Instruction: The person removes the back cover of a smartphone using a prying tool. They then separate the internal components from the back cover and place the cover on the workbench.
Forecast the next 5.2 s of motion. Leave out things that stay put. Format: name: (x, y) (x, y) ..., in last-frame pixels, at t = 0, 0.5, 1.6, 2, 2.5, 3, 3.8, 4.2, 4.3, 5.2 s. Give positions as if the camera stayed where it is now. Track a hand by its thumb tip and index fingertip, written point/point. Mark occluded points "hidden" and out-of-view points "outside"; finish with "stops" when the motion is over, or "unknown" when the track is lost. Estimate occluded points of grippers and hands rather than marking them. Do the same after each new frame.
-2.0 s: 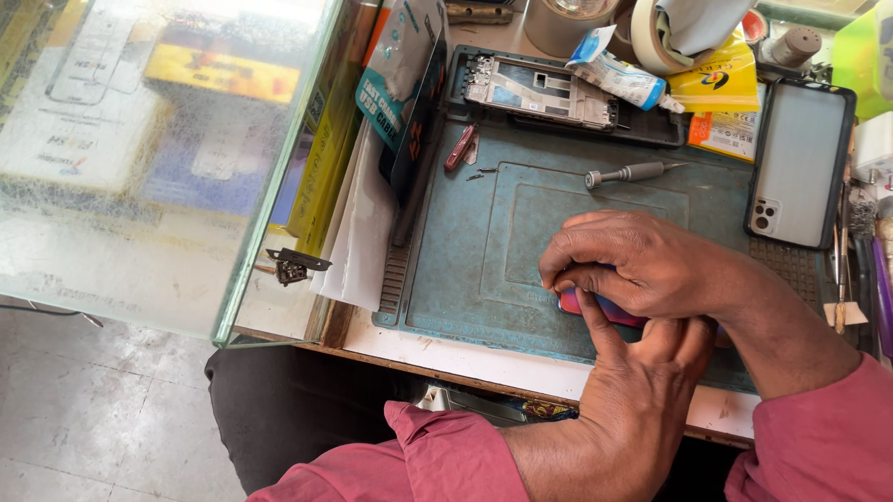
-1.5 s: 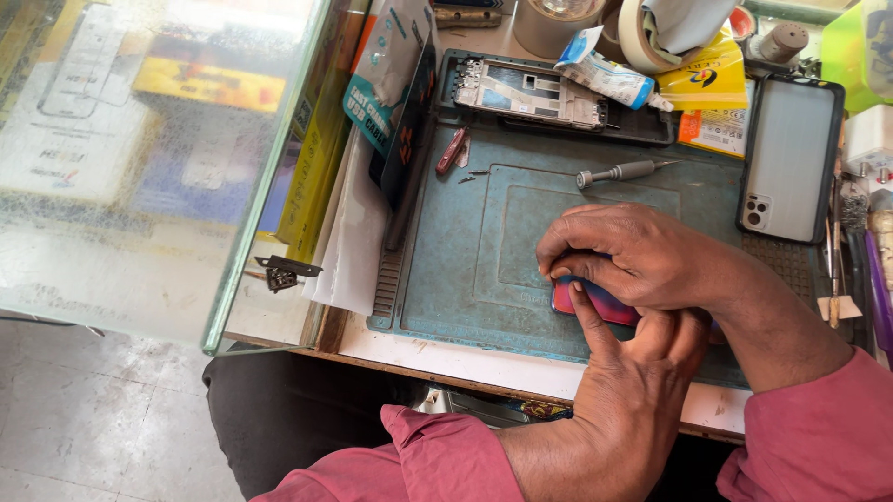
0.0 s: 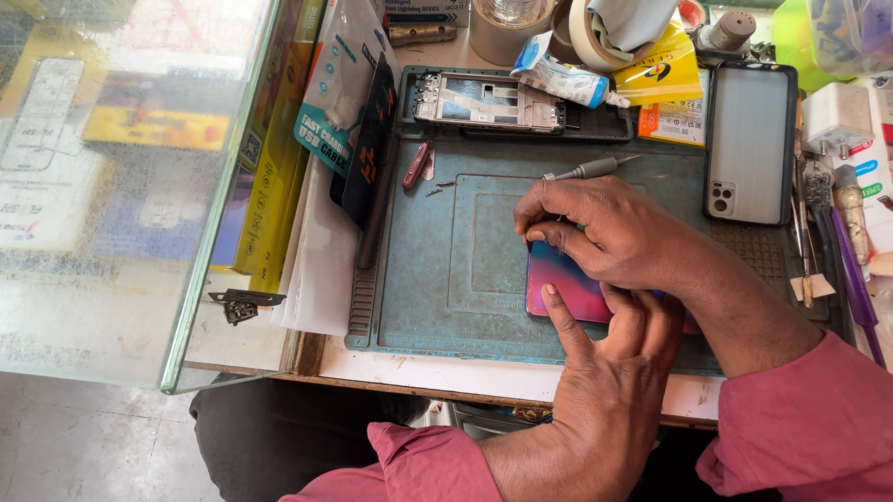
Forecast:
small metal prying blade: (527, 241) (533, 235) (548, 235) (558, 237) (585, 242) (613, 244) (644, 249) (655, 250) (657, 250) (696, 261)
left hand: (644, 392)/(666, 298) (643, 391)/(666, 299) (638, 385)/(668, 290) (639, 379)/(667, 290) (637, 372)/(669, 288) (629, 399)/(668, 290) (634, 428)/(668, 288) stops
right hand: (532, 235)/(525, 221) (535, 229)/(533, 211) (562, 232)/(546, 223) (576, 239)/(555, 230) (606, 242)/(586, 235) (630, 242)/(605, 233) (653, 244)/(636, 234) (662, 246)/(648, 238) (667, 247)/(649, 238) (710, 269)/(694, 261)

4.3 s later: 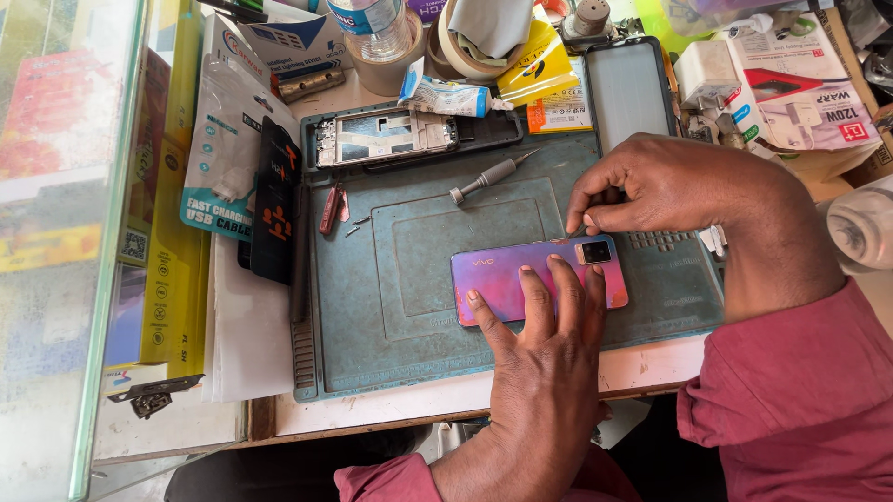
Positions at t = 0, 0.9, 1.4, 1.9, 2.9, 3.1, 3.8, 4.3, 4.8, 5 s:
small metal prying blade: (576, 233) (623, 232) (628, 238) (629, 251) (635, 285) (637, 288) (635, 295) (649, 300) stops
left hand: (597, 414)/(590, 268) (597, 412)/(590, 263) (593, 395)/(591, 264) (584, 364)/(591, 266) (587, 381)/(594, 259) (587, 384)/(594, 261) (597, 411)/(593, 262) (608, 429)/(586, 273) (594, 352)/(594, 267) (589, 345)/(593, 268)
right hand: (583, 229)/(569, 223) (635, 238)/(623, 231) (636, 239)/(633, 236) (632, 255)/(632, 250) (640, 290)/(638, 285) (643, 295)/(640, 288) (645, 307)/(640, 300) (669, 319)/(651, 289) (665, 314)/(658, 294) (664, 314)/(659, 297)

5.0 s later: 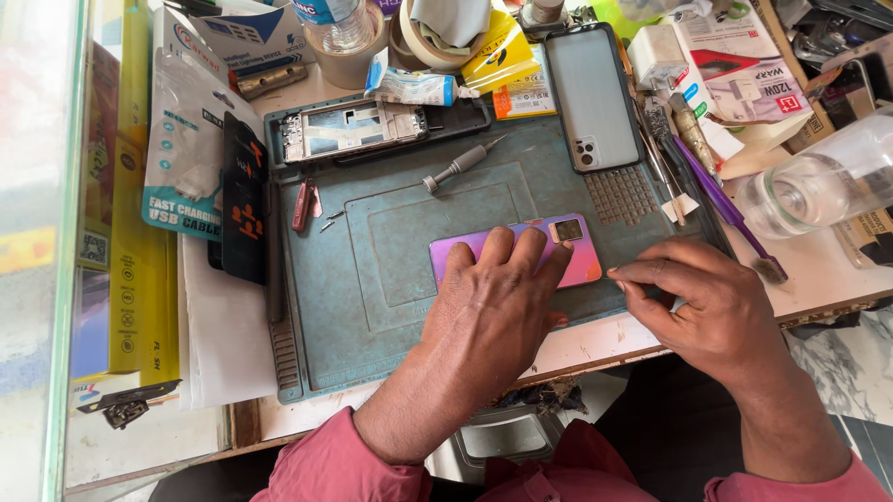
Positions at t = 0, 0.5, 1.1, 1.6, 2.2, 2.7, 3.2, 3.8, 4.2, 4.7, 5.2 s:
smartphone body: (515, 261) (514, 260) (514, 259) (513, 260) (510, 267) (497, 277) (494, 275) (503, 270) (497, 276) (501, 279) (500, 283)
small metal prying blade: (614, 280) (607, 279) (593, 281) (582, 287) (540, 295) (482, 312) (426, 326) (431, 323) (453, 326) (111, 433) hidden
left hand: (560, 320)/(559, 245) (554, 315)/(559, 245) (553, 316)/(559, 243) (553, 318)/(558, 248) (509, 274)/(540, 264) (496, 276)/(529, 242) (488, 276)/(527, 240) (484, 276)/(529, 236) (497, 284)/(527, 243) (489, 282)/(529, 241) (487, 287)/(529, 242)
right hand: (627, 286)/(621, 270) (620, 286)/(617, 271) (604, 289)/(602, 276) (592, 307)/(589, 286) (564, 309)/(557, 293) (505, 325)/(490, 313) (456, 340)/(433, 328) (461, 343)/(436, 328) (461, 324)/(465, 303) (164, 423)/(127, 421) (101, 416)/(54, 365)

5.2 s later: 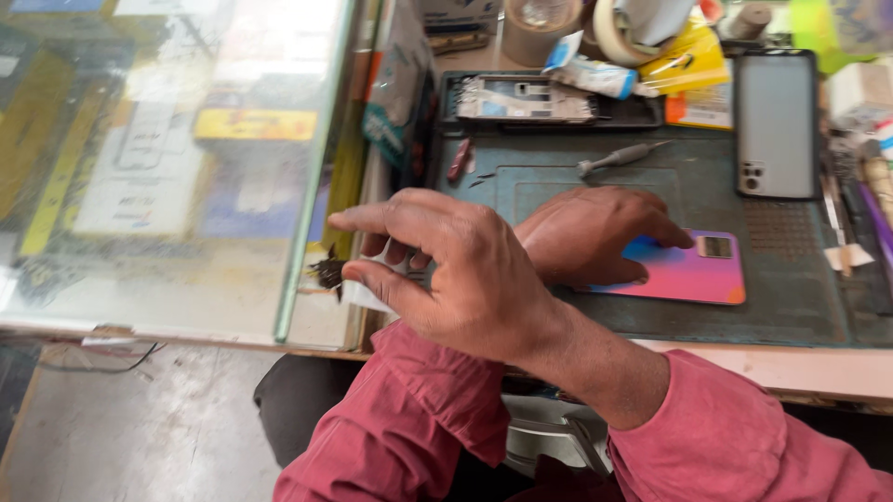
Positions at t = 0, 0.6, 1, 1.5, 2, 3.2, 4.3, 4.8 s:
smartphone body: (659, 268) (683, 249) (680, 240) (680, 241) (679, 256) (679, 256) (674, 252) (669, 251)
pink-purple phone back cover: (659, 266) (689, 245) (688, 234) (689, 234) (692, 219) (692, 169) (808, 128) (797, 67)
left hand: (628, 274)/(686, 240) (650, 286)/(649, 242) (640, 294)/(650, 230) (646, 276)/(645, 231) (657, 238)/(650, 216) (622, 172)/(632, 154) (667, 285)/(681, 223) (656, 311)/(688, 219)
right hand: (350, 272)/(336, 219) (716, 265)/(721, 213) (710, 292)/(716, 208) (718, 286)/(703, 212) (739, 257)/(721, 226) (763, 215)/(806, 152) (829, 104)/(843, 82) (890, 109)/(886, 103)

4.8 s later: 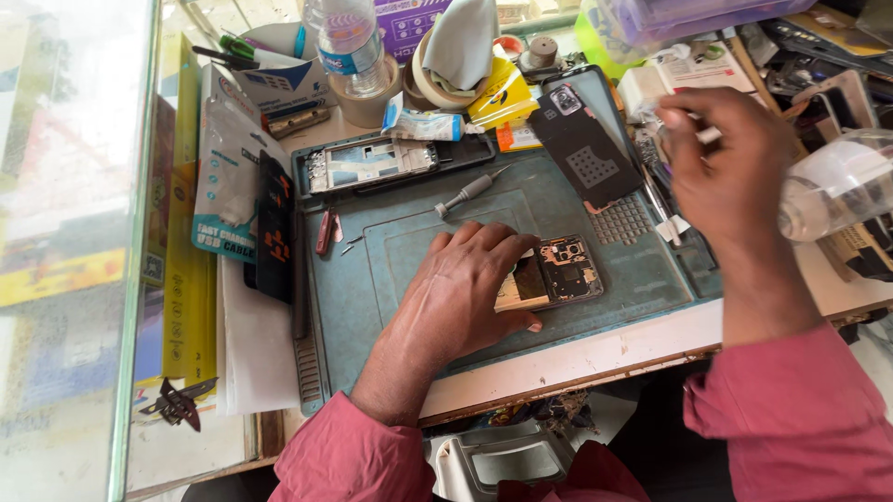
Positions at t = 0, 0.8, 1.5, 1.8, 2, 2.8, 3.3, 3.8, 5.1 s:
smartphone body: (527, 278) (522, 284) (522, 284) (520, 283) (502, 266) (482, 215) (482, 224) (488, 236) (502, 265)
gray precision screwdriver: (470, 191) (457, 209) (531, 133) (545, 130) (577, 122) (522, 193) (525, 193) (528, 194) (532, 229)
left hand: (534, 335)/(536, 244) (435, 235)/(427, 226) (514, 333)/(500, 248) (513, 336)/(504, 225) (505, 320)/(476, 240) (447, 225)/(460, 205) (466, 243)/(462, 218) (472, 256)/(424, 194) (459, 261)/(443, 244)
right hand: (666, 111)/(661, 107) (497, 216)/(465, 191) (538, 154)/(546, 133) (539, 157)/(547, 129) (554, 144)/(565, 126) (510, 214)/(495, 206) (506, 214)/(508, 214) (506, 214)/(497, 215) (532, 274)/(511, 248)

